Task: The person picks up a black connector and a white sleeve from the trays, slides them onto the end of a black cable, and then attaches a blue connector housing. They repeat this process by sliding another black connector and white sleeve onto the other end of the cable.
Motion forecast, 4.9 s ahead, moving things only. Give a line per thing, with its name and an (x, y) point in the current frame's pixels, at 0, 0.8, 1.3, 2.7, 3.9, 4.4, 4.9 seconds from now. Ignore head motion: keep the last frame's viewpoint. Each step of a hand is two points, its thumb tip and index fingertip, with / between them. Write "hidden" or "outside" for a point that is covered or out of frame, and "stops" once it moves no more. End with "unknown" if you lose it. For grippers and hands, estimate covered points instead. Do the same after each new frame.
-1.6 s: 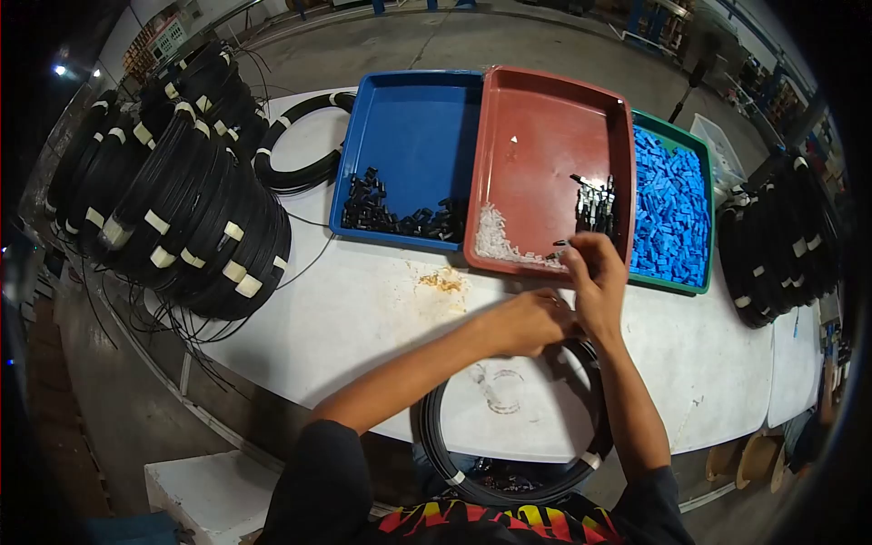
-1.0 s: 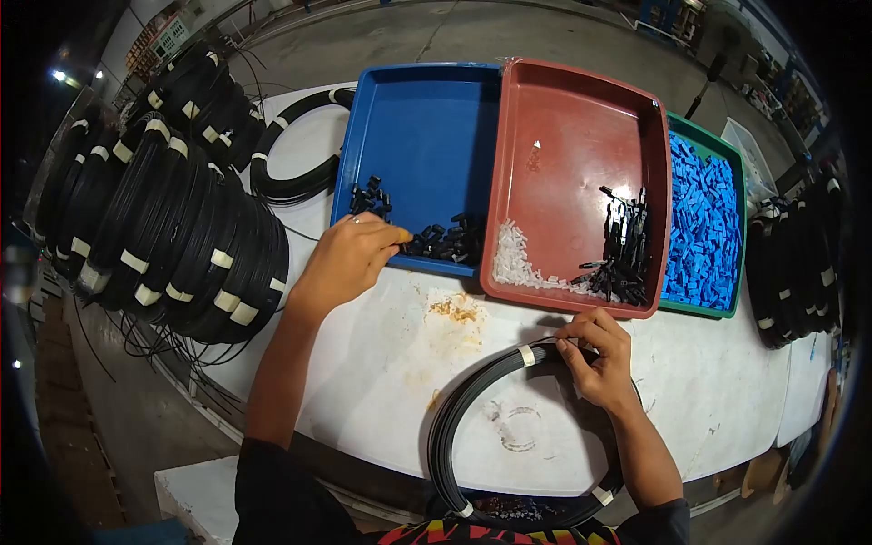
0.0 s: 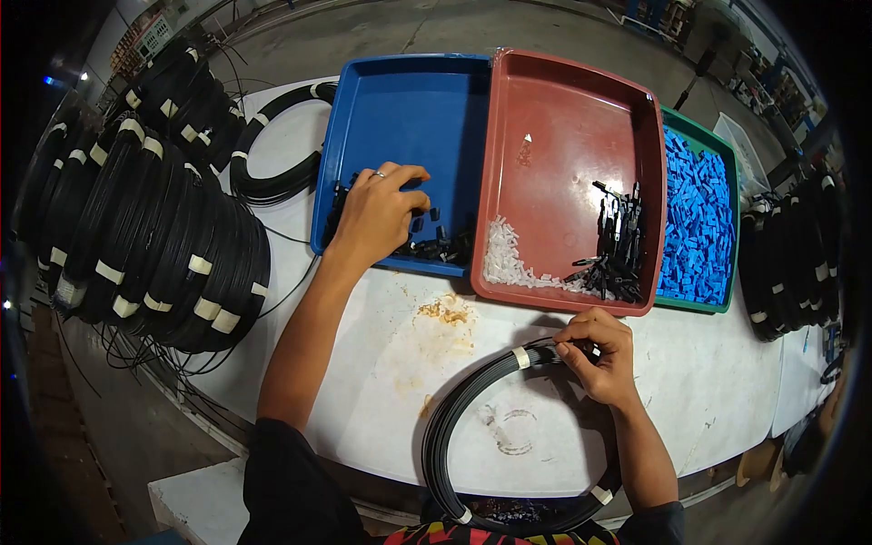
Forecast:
coiled black cable with tape bands: (520, 436) (524, 436) (546, 452) (585, 456) (588, 460) (592, 455) (598, 431)
short black connector boot: hidden hidden (530, 278) (599, 337) (613, 360) hidden hidden
left hand: (406, 205)/(422, 200) (427, 234)/(443, 225) (525, 287)/(521, 273) (598, 345)/(601, 328) (602, 361)/(607, 357) (595, 356)/(604, 345) (582, 281)/(588, 262)
right hand: (559, 347)/(559, 339) (558, 340)/(559, 335) (560, 351)/(561, 343) (628, 350)/(633, 346) (616, 368)/(621, 357) (615, 370)/(615, 359) (613, 367)/(612, 355)

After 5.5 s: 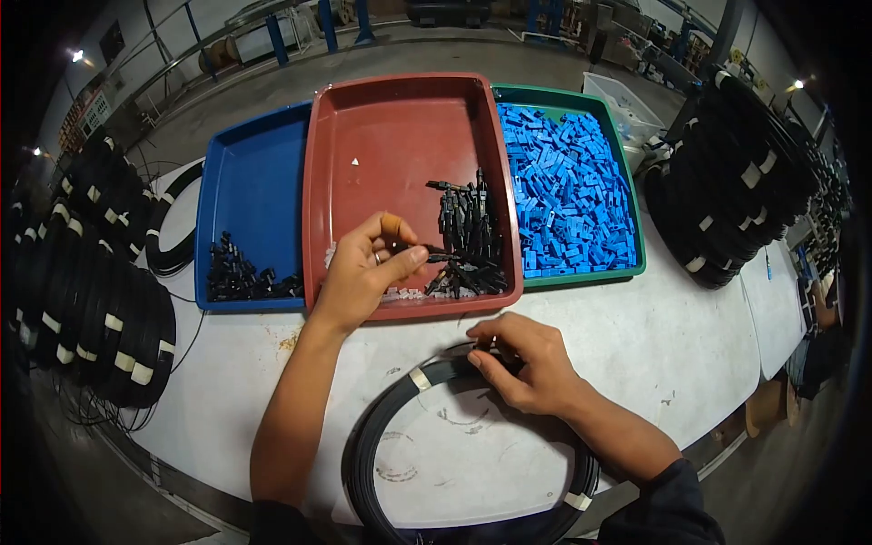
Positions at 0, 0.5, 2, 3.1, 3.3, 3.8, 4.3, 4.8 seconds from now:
coiled black cable with tape bands: (471, 450) (472, 474) stops
long black connector body: (436, 256) (448, 348) (437, 352) (442, 366) (444, 365) (450, 364) (455, 365) (456, 367)
left hand: (420, 253)/(413, 241) (444, 362)/(433, 348) (441, 362)/(440, 336) (448, 374)/(442, 358) (449, 375)/(443, 359) stops
right hand: (476, 361)/(471, 343) (474, 373)/(468, 362) stops

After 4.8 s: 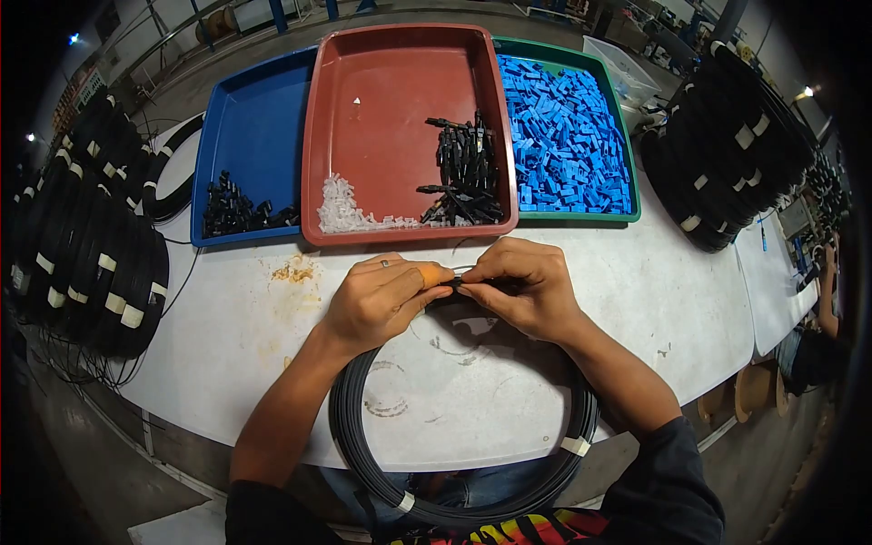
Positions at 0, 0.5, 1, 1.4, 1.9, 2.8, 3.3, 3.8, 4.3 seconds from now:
long black connector body: (451, 283) (451, 285) (455, 295) (457, 299) (459, 308) (446, 289) (447, 286) (464, 291) (470, 296)
left hand: (446, 293)/(444, 277) (445, 295)/(445, 280) (446, 305)/(444, 293) (450, 308)/(443, 295) (451, 314)/(446, 304) (448, 298)/(438, 283) (451, 303)/(446, 282) (452, 304)/(448, 299) (455, 313)/(453, 308)
right hand: (467, 288)/(469, 279) (466, 289)/(468, 280) (465, 302)/(467, 294) (469, 300)/(469, 298) (464, 310)/(469, 313) (484, 300)/(483, 284) (495, 288)/(487, 277) (491, 294)/(480, 280) (484, 305)/(479, 285)

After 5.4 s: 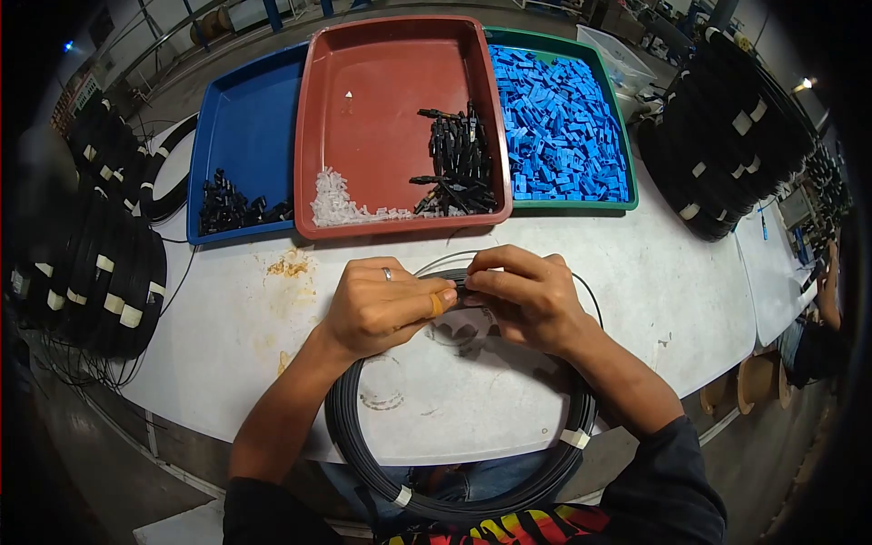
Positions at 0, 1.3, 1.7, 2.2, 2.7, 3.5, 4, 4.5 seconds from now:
coiled black cable with tape bands: (461, 396) (458, 396) (459, 395) (462, 393) (461, 399) (458, 398) (451, 390) (447, 377)
long black connector body: (461, 287) (463, 290) (462, 290) (464, 287) (443, 279) (439, 281) (438, 295) (440, 298)
left hand: (445, 302)/(444, 302) (449, 302)/(439, 303) (455, 302)/(451, 302) (455, 304)/(451, 305) (439, 288)/(433, 243) (434, 296)/(423, 239) (307, 191)/(315, 170) (337, 197)/(346, 193)
right hand: (479, 301)/(470, 282) (468, 298)/(468, 280) (475, 295)/(469, 281) (477, 297)/(473, 281) (481, 288)/(465, 267) (495, 313)/(445, 275) (483, 311)/(446, 278) (475, 319)/(452, 282)

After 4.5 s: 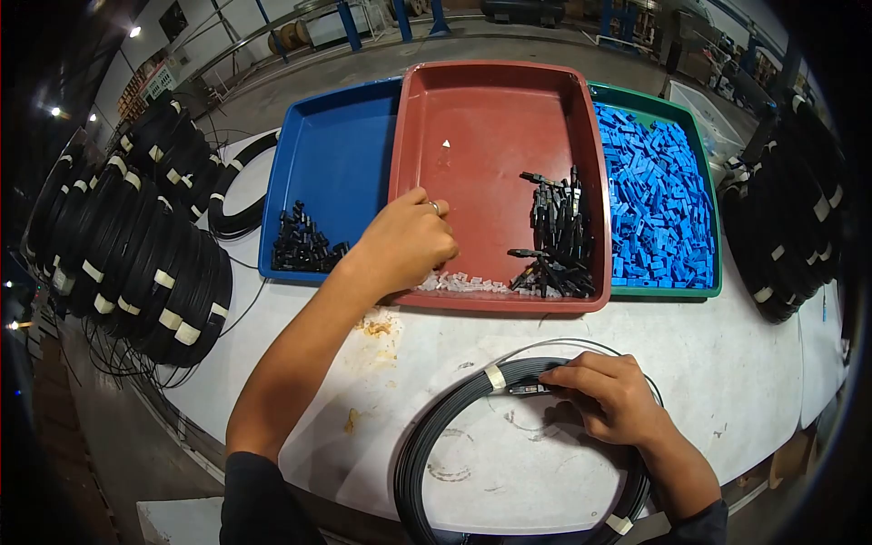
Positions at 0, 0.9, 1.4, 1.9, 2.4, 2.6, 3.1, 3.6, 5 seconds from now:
coiled black cable with tape bands: (522, 466) (524, 463) (524, 467) (532, 483) (538, 483) (538, 483) (527, 480) stops
long black connector body: (529, 388) (531, 388) (530, 389) (530, 384) (548, 361) (567, 346) (554, 355) (550, 361) (543, 392)
small translucent white sleeve: hidden hidden hidden (446, 280) (520, 301) (530, 340) (531, 355) (532, 362) hidden
left hand: (429, 259)/(439, 257) (448, 272)/(463, 271) (447, 271)/(456, 269) (433, 280)/(436, 270) (510, 306)/(505, 296) (521, 347)/(520, 335) (520, 362)/(521, 350) (522, 369)/(527, 357) (518, 425)/(535, 386)
right hand: (558, 411)/(545, 377) (562, 408)/(546, 378) (563, 406)/(547, 377) (566, 398)/(549, 376) (571, 381)/(565, 363) (589, 359)/(585, 340) (584, 363)/(574, 347) (582, 367)/(575, 353) (565, 392)/(562, 380)

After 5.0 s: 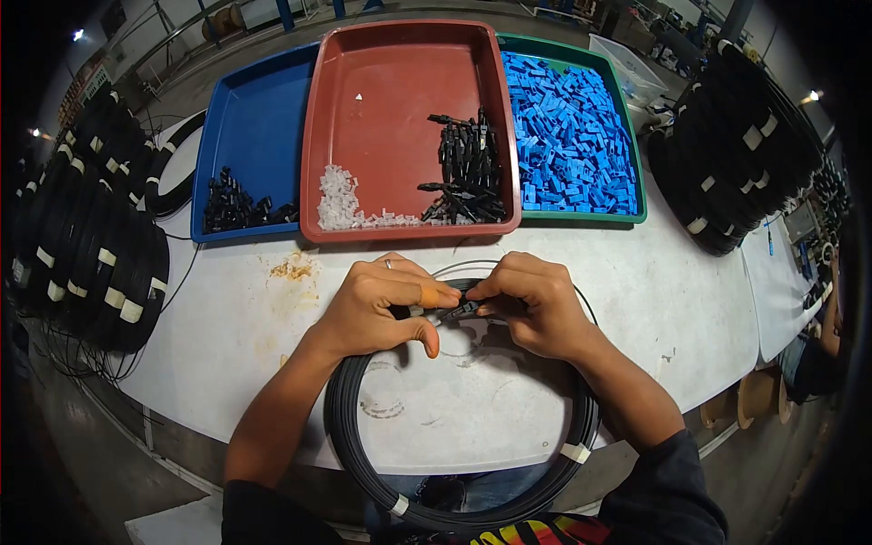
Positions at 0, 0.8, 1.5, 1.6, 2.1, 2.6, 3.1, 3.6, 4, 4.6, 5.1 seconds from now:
coiled black cable with tape bands: (462, 405) (459, 403) (460, 404) (460, 404) (487, 403) (510, 375) (509, 363) (508, 368) (484, 405) (457, 409) (465, 413)
long black connector body: (461, 309) (461, 315) (462, 316) (461, 317) (447, 316) (446, 317) (446, 315) (452, 310) (460, 308) (469, 282) (463, 287)
blue connector housing: hidden hidden hidden hidden hidden hidden hidden (611, 98) (540, 140) (440, 276) (452, 283)
left hand: (440, 347)/(450, 302) (441, 354)/(451, 323) (441, 353)/(446, 322) (439, 349)/(449, 323) (386, 334)/(427, 296) (537, 209)/(545, 183) (591, 148)/(594, 135) (599, 102)/(613, 97) (529, 147)/(551, 134) (435, 283)/(439, 272) (447, 292)/(448, 270)
right hand: (485, 309)/(477, 295) (494, 323)/(476, 311) (495, 320)/(479, 308) (494, 322)/(477, 309) (477, 328)/(462, 305) (476, 330)/(462, 297) (471, 329)/(460, 299) (472, 314)/(472, 302) (474, 314)/(472, 298) (489, 297)/(478, 281) (487, 311)/(461, 283)

